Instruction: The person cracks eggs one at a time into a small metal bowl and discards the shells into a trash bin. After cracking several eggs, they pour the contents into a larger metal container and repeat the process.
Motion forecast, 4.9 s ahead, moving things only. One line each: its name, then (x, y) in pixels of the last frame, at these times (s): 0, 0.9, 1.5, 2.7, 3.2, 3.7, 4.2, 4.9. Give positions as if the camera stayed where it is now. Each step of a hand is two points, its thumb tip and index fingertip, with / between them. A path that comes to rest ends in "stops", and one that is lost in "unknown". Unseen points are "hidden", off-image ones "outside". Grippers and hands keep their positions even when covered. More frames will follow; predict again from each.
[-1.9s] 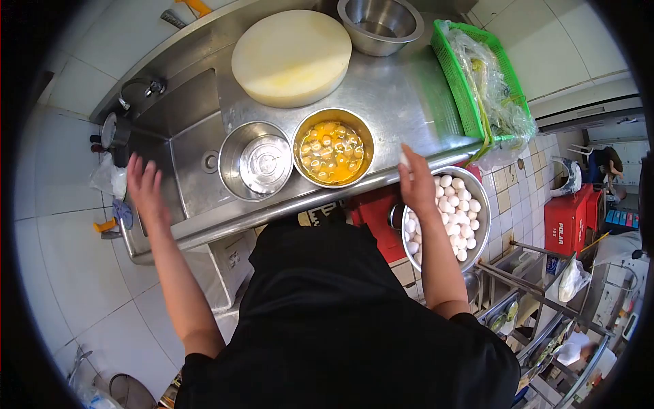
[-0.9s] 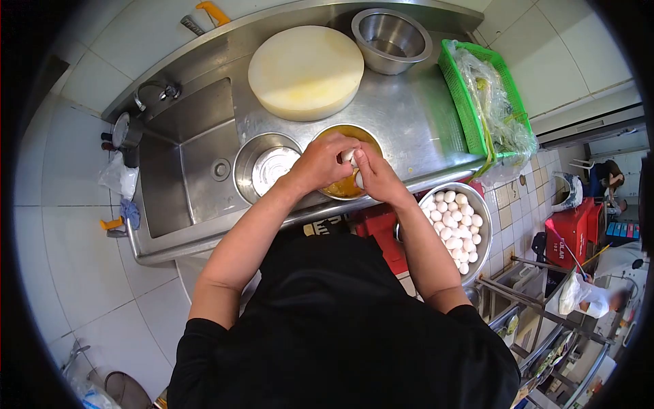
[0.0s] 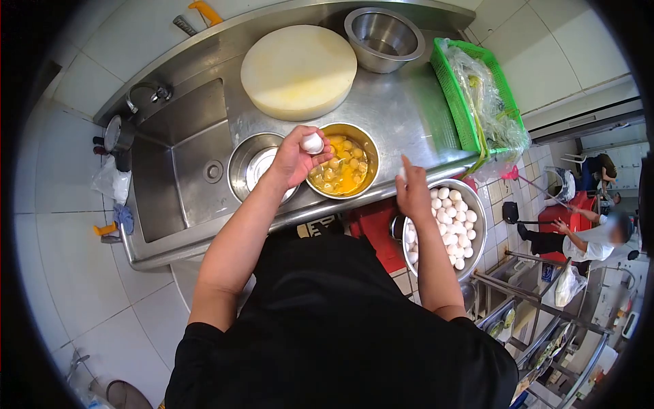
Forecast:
white egg: (312, 143) (335, 153) (341, 159) hidden hidden hidden hidden hidden
white egg: (402, 172) (349, 153) (355, 154) hidden hidden hidden hidden hidden
white egg: hidden hidden hidden hidden hidden (448, 220) (399, 174) (360, 156)
white egg: hidden hidden hidden hidden hidden (451, 232) (424, 214) (365, 176)
left hand: (312, 130)/(322, 134) (346, 161)/(349, 143) (354, 164)/(359, 142) (173, 304)/(174, 310) (187, 299)/(183, 305) (126, 248)/(120, 251) (267, 121)/(252, 88) (350, 161)/(360, 144)
right hand: (400, 181)/(403, 160) (356, 147)/(342, 151) (362, 150)/(370, 139) (443, 234)/(453, 222) (442, 237)/(451, 224) (458, 222)/(453, 209) (392, 178)/(402, 163) (360, 156)/(356, 145)

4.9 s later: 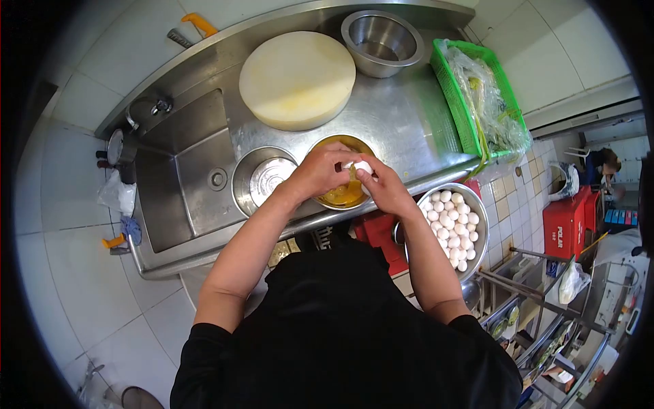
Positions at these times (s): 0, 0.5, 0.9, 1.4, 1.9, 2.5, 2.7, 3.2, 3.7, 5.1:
white egg: (361, 169) (328, 146) (327, 154) (349, 160) (334, 161) (246, 152) (177, 221) hidden hidden hidden
white egg: (366, 188) (406, 171) (391, 192) (369, 163) (352, 163) (239, 175) (176, 238) hidden hidden hidden
left hand: (350, 174)/(360, 157) (328, 147)/(332, 141) (318, 148)/(331, 146) (367, 169)/(367, 154) (343, 169)/(350, 154) (241, 166)/(244, 148) (173, 231)/(176, 216) (173, 298)/(162, 300) (167, 206)/(144, 195) (312, 138)/(323, 139)
right hand: (360, 169)/(356, 157) (402, 166)/(401, 156) (391, 196)/(393, 179) (385, 158)/(370, 155) (360, 164)/(353, 156) (426, 205)/(442, 197) (430, 249)/(442, 244) (442, 239)/(447, 232) (388, 196)/(388, 181) (400, 180)/(403, 170)

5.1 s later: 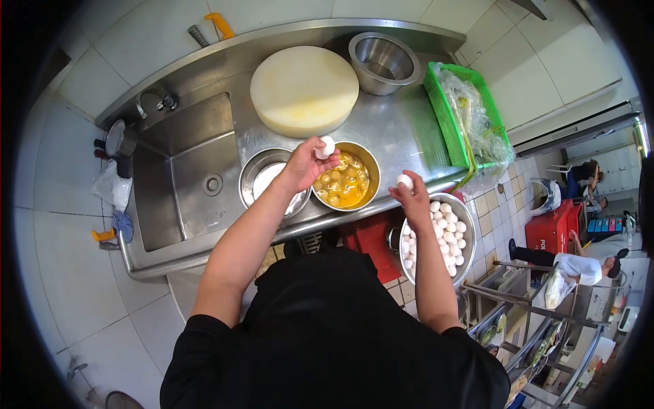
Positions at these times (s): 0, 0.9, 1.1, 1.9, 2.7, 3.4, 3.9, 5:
white egg: (325, 147) (351, 168) (348, 167) (274, 150) hidden hidden hidden hidden
white egg: (405, 183) (364, 173) (358, 172) (265, 168) hidden hidden hidden hidden
white egg: hidden hidden hidden hidden hidden (424, 272) (393, 192) (360, 163)
left hand: (323, 141)/(331, 144) (360, 182)/(368, 165) (356, 179)/(364, 164) (274, 159)/(271, 143) (179, 305)/(162, 303) (142, 255)/(127, 247) (280, 143)/(274, 116) (351, 172)/(360, 155)
right hand: (399, 185)/(400, 176) (377, 166)/(362, 171) (368, 168)/(356, 169) (418, 232)/(428, 227) (405, 262)/(419, 259) (421, 260)/(420, 263) (390, 195)/(398, 186) (360, 161)/(360, 157)

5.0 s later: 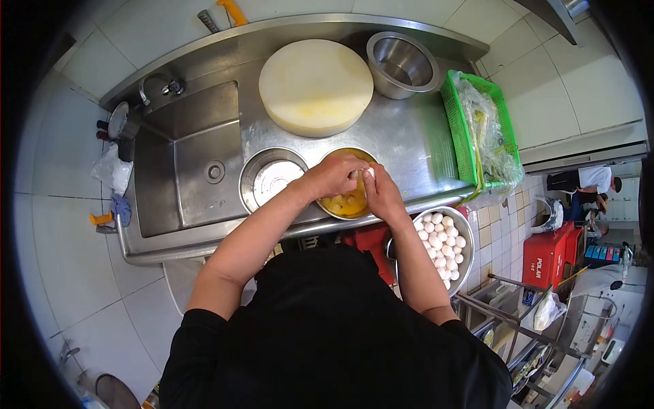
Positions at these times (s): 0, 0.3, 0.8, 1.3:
white egg: (366, 173) (359, 163) (339, 166) (356, 174)
white egg: hidden (393, 190) (399, 203) (369, 180)
left hand: (356, 182)/(367, 165) (358, 174)/(362, 159) (356, 160)/(354, 163) (367, 184)/(374, 169)
right hand: (367, 172)/(367, 166) (394, 170)/(389, 172) (394, 203)/(398, 192) (382, 173)/(367, 173)

